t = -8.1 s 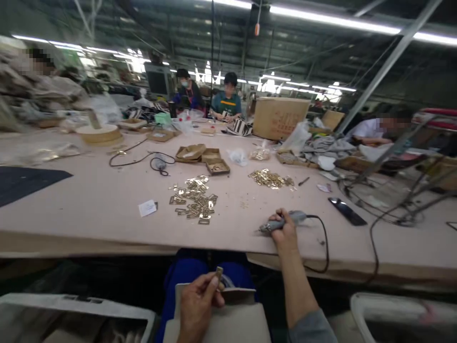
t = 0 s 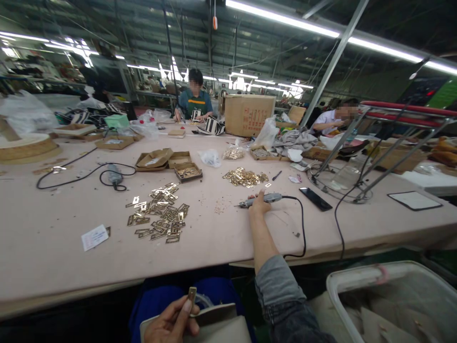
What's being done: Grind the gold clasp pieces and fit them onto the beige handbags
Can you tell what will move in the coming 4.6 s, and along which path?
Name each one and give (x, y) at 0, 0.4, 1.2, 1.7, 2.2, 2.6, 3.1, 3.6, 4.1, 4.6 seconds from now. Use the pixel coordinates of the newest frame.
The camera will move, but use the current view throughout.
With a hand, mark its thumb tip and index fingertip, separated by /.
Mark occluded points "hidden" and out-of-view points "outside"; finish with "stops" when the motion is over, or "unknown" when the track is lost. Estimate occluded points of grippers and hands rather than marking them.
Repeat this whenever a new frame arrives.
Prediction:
grey corded rotary tool: (261, 199) (262, 202) (264, 202) (264, 202) (265, 203) (266, 204) (266, 204) (263, 224) (237, 260) (234, 262)
gold clasp piece: (193, 294) (194, 294) (192, 296) (192, 297) (191, 297) (191, 298) (191, 297) (195, 295) (195, 301) (193, 305)
beige handbag: (211, 328) (211, 328) (211, 328) (211, 328) (211, 328) (211, 328) (211, 328) (211, 328) outside outside
right hand: (265, 188)/(262, 195) (267, 190)/(263, 197) (268, 191)/(264, 198) (268, 192)/(265, 198) (269, 191)/(265, 199) (271, 193)/(266, 199) (271, 193)/(267, 199) (262, 209)/(263, 214) (232, 245)/(236, 246) (227, 248)/(232, 248)

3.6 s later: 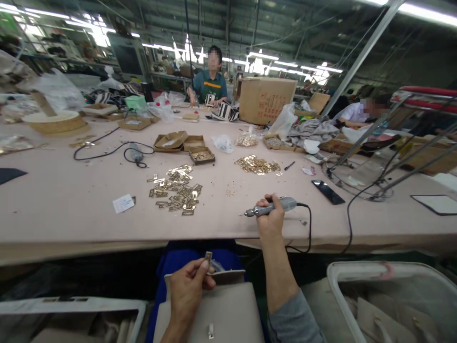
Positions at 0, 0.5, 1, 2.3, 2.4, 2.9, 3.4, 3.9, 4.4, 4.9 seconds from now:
grey corded rotary tool: (273, 207) (246, 234) (243, 234) (244, 236) (244, 236) (242, 239) (234, 246) (226, 247) (221, 244) (275, 215)
gold clasp piece: (208, 257) (207, 262) (206, 264) (205, 264) (205, 264) (205, 264) (205, 265) (204, 268) (206, 269) (206, 264)
beige handbag: (214, 310) (208, 335) (206, 339) (205, 339) (204, 339) (205, 338) (204, 338) (204, 341) (204, 341) (206, 329)
left hand: (210, 260)/(211, 263) (208, 262)/(211, 267) (207, 263)/(210, 270) (207, 263)/(210, 273) (206, 263)/(209, 274) (206, 262)/(210, 275) (207, 264)/(210, 276) (209, 268)/(210, 276) (208, 269)/(211, 274) (212, 271)/(211, 262)
right hand: (273, 193)/(273, 198) (242, 220)/(245, 222) (238, 222)/(241, 223) (238, 224)/(242, 225) (237, 224)/(242, 226) (231, 228)/(236, 228) (212, 240)/(216, 243) (202, 246)/(205, 252) (198, 252)/(204, 253) (273, 199)/(273, 203)

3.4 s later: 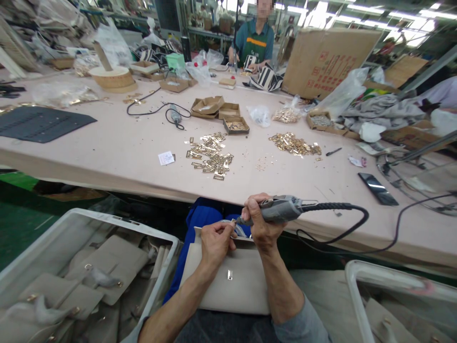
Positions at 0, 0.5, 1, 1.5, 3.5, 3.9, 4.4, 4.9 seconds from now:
grey corded rotary tool: (273, 211) (264, 210) (261, 206) (320, 194) (307, 168) (309, 169) (317, 180) (330, 200)
gold clasp piece: (233, 222) (232, 224) (234, 226) (234, 222) (239, 213) (239, 214) (242, 214) (245, 214)
beige handbag: (229, 273) (228, 276) (228, 276) (232, 268) (249, 239) (249, 239) (249, 251) (248, 263)
left hand: (236, 222)/(237, 232) (237, 225)/(237, 232) (236, 226)/(237, 231) (240, 229)/(239, 221) (243, 218)/(238, 216) (243, 219)/(238, 216) unknown
right hand: (251, 200)/(253, 205) (241, 203)/(242, 210) (239, 207)/(242, 210) (323, 177)/(318, 182) (316, 157)/(311, 163) (318, 157)/(313, 163) unknown

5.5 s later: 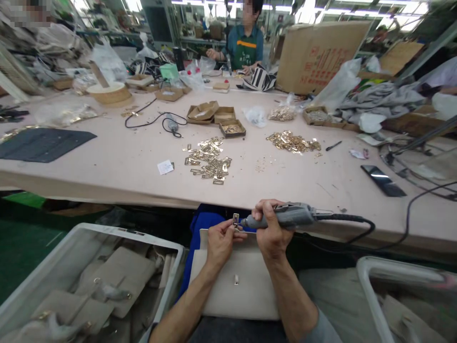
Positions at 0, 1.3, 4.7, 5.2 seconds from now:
grey corded rotary tool: (280, 217) (251, 212) (295, 188) (295, 188)
gold clasp piece: (236, 219) (231, 231) hidden hidden
beige handbag: (116, 278) (116, 278) hidden (112, 288)
left hand: (238, 222)/(240, 221) (236, 229)/(239, 234) unknown
right hand: (266, 203)/(267, 207) (221, 219)/(229, 220) unknown

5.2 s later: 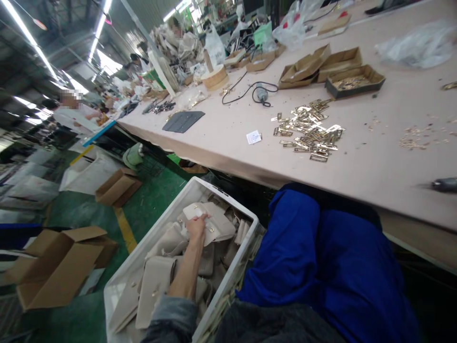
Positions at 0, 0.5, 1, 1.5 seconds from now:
beige handbag: (208, 223) (231, 235) (392, 318) outside
left hand: (206, 210)/(207, 215) (217, 231)/(215, 222) unknown

